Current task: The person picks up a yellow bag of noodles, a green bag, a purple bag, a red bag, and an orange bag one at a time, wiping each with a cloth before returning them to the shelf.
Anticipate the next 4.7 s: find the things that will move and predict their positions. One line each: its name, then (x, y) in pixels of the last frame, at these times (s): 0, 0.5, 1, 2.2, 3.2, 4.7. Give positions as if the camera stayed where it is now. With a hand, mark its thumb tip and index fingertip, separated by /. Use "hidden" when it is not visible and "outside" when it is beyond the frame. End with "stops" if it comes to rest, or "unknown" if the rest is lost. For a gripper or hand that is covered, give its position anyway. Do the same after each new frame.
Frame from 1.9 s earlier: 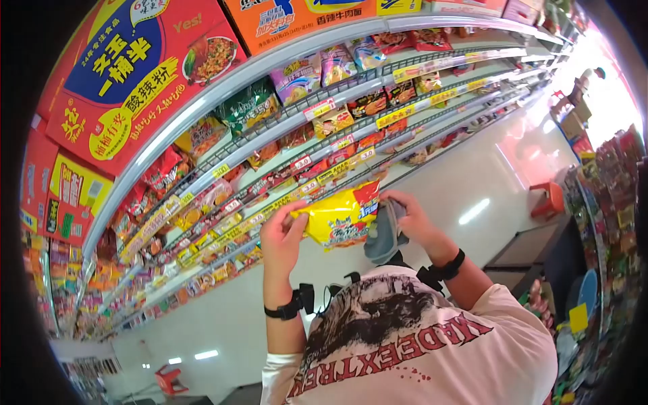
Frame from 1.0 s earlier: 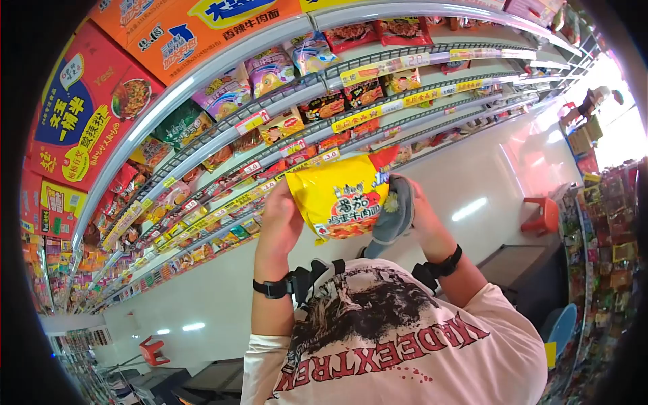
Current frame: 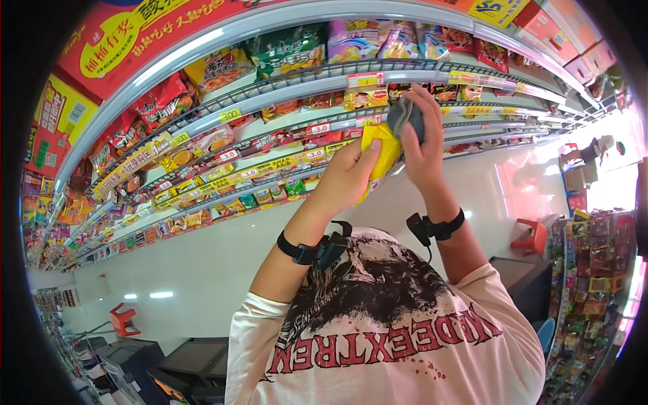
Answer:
yellow noodle bag: (379, 150) (295, 124) (280, 124) (282, 102) (219, 85) (225, 75)
gray cloth: (406, 119) (376, 129) (308, 133) (250, 160) (353, 157) (422, 132)
left hand: (376, 141)/(387, 151) (244, 127)/(271, 112) (229, 131)/(257, 112) (227, 140)/(265, 117) (218, 76)/(199, 78) (235, 64)/(223, 52)
right hand: (404, 125)/(409, 95) (382, 120)/(391, 102) (316, 139)/(297, 128) (254, 172)/(220, 160) (364, 167)/(341, 132) (426, 136)/(419, 109)

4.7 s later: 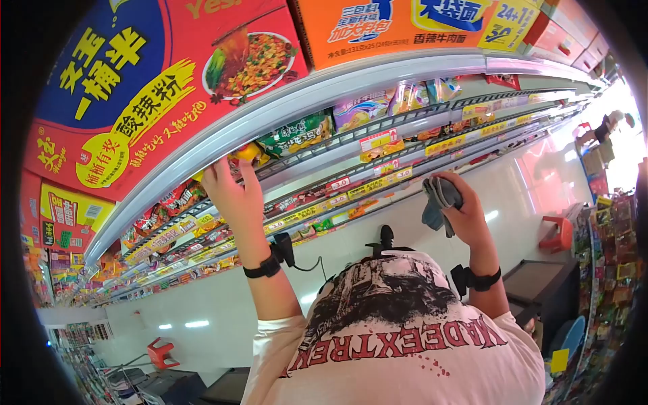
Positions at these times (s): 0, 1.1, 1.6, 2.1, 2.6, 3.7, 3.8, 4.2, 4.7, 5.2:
yellow noodle bag: (235, 158) (223, 166) stops
green noodle bag: (296, 133) (304, 151) (356, 220) (499, 212) (545, 202) (478, 165) (471, 162) (467, 138) (472, 141) (503, 138)
gray cloth: (440, 202) (465, 248) (422, 257) (515, 249) (567, 233) (514, 167) (507, 176) (510, 164) (510, 166) (518, 168)
left hand: (242, 160)/(225, 148) (280, 174)/(272, 155) (326, 239)/(324, 219) (501, 214)/(492, 167) (554, 182)/(551, 173) (476, 148)/(487, 144) (466, 145)/(479, 141) (461, 137)/(476, 131) (458, 136)/(471, 130) (513, 148)/(503, 134)
right hand: (445, 206)/(436, 178) (467, 248)/(468, 225) (423, 263)/(420, 229) (516, 250)/(518, 224) (570, 231)/(568, 215) (516, 166)/(507, 153) (510, 168)/(501, 156) (509, 172)/(517, 146) (507, 174)/(506, 164) (525, 166)/(523, 145)

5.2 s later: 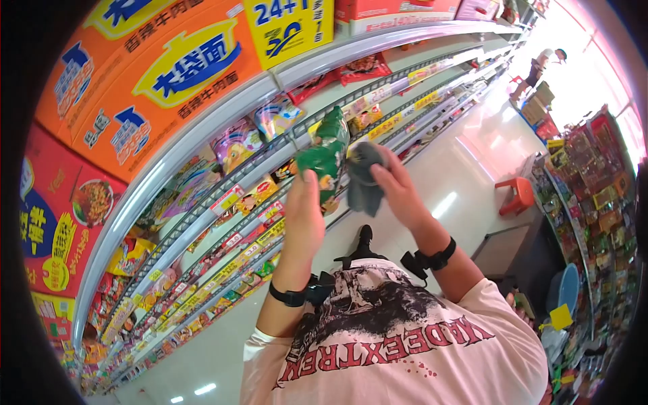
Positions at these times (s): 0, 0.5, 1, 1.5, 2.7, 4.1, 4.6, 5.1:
green noodle bag: (326, 154) (368, 180) (321, 165) (331, 174) (278, 193) (152, 254) (156, 219) (151, 224)
gray cloth: (366, 176) (390, 206) (407, 152) (346, 147) (342, 195) (266, 219) (342, 197) (363, 234)
left hand: (312, 170)/(318, 152) (289, 164)/(294, 151) (278, 169)/(296, 162) (308, 172)/(320, 173) (235, 199)/(251, 194) (183, 240)/(131, 262) (174, 204)/(135, 232) (185, 219)/(144, 248)
right hand: (371, 172)/(368, 145) (384, 179)/(378, 165) (404, 152)/(404, 127) (348, 162)/(338, 128) (343, 196)/(323, 172) (263, 237)/(228, 224) (368, 243)/(420, 261) (364, 282)/(419, 330)

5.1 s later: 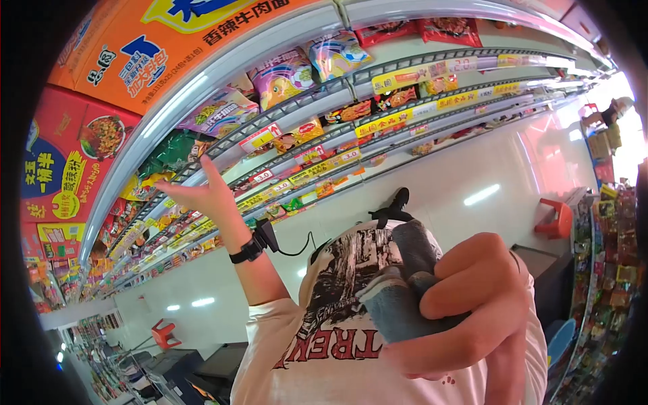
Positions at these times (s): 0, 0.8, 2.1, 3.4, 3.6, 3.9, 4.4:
purple noodle bag: (220, 113) (213, 133) (420, 205) (461, 280) (418, 276) (388, 242) (236, 227)
gray cloth: (405, 289) (398, 310) (513, 192) (515, 305) (486, 288) (414, 267) (300, 223)
left hand: (207, 154)/(156, 183) (206, 141)/(195, 139) (378, 211)/(407, 182) (457, 268)/(459, 252) (395, 263)/(434, 233) (357, 264)/(385, 227) (219, 239)/(248, 204)
right hand: (380, 352)/outside (404, 306)/(396, 303) (509, 204)/(522, 176) (506, 315)/(523, 295) (480, 297)/(492, 290) (423, 275)/(416, 276) (318, 235)/(297, 223)

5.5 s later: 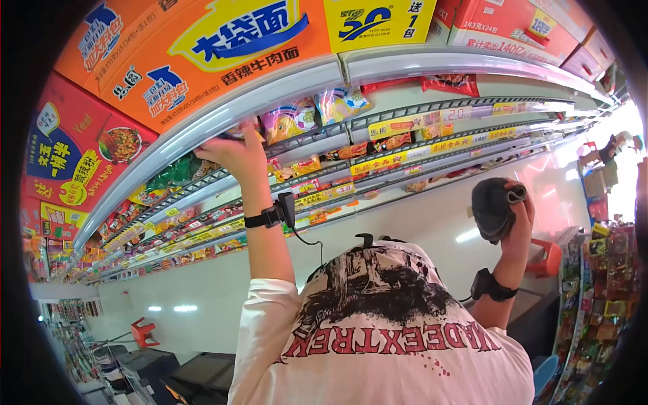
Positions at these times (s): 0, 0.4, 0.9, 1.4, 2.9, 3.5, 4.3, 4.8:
purple noodle bag: (235, 132) (236, 141) (229, 144) stops
purple noodle bag: (289, 120) (289, 120) (289, 120) (295, 118) (356, 192) (440, 254) (471, 253) (458, 245)
gray cloth: (495, 208) (513, 196) (512, 189) (520, 182) (508, 221) (456, 282) (460, 280) (494, 223)
left hand: (248, 117)/(200, 125) (254, 147)/(235, 140) (266, 139)/(259, 130) (281, 129)/(264, 128) (332, 216)/(342, 191) (419, 260)/(430, 244) (437, 245)/(457, 244) (447, 228)/(456, 221)
right hand: (511, 198)/(507, 188) (528, 189)/(523, 177) (524, 181)/(520, 172) (530, 177)/(527, 167) (514, 220)/(513, 206) (450, 292)/(459, 271) (452, 289)/(466, 269) (488, 235)/(499, 216)

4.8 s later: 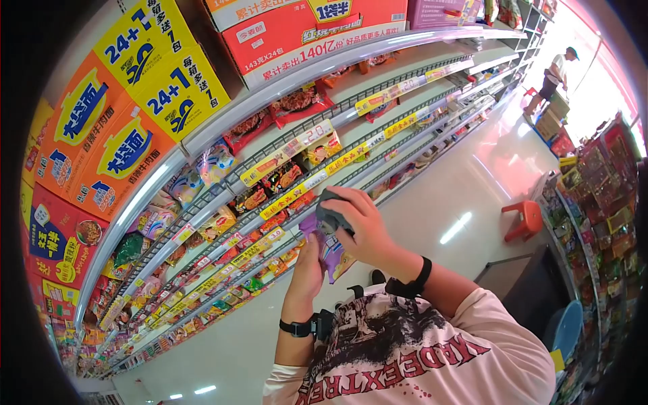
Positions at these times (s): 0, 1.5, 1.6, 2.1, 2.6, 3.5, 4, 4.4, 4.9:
purple noodle bag: (327, 246) (225, 271) (225, 276) (253, 275) (230, 253) (242, 196) (262, 188) (267, 196) (261, 206)
gray cloth: (334, 213) (262, 270) (267, 258) (259, 255) (294, 249) (326, 209) (328, 245) (339, 230) (338, 197)
left hand: (309, 234)/(326, 226) (198, 287)/(214, 259) (195, 290)/(211, 261) (227, 274)/(239, 257) (202, 267)/(218, 242) (195, 235)/(223, 186) (208, 213)/(234, 172) (223, 219)/(246, 176) (245, 237)/(251, 192)
right hand: (341, 226)/(328, 204) (275, 282)/(256, 275) (276, 270)/(260, 257) (267, 265)/(249, 241) (297, 254)/(281, 234) (331, 230)/(322, 207) (333, 264)/(328, 249) (337, 247)/(333, 226) (353, 223)/(326, 167)

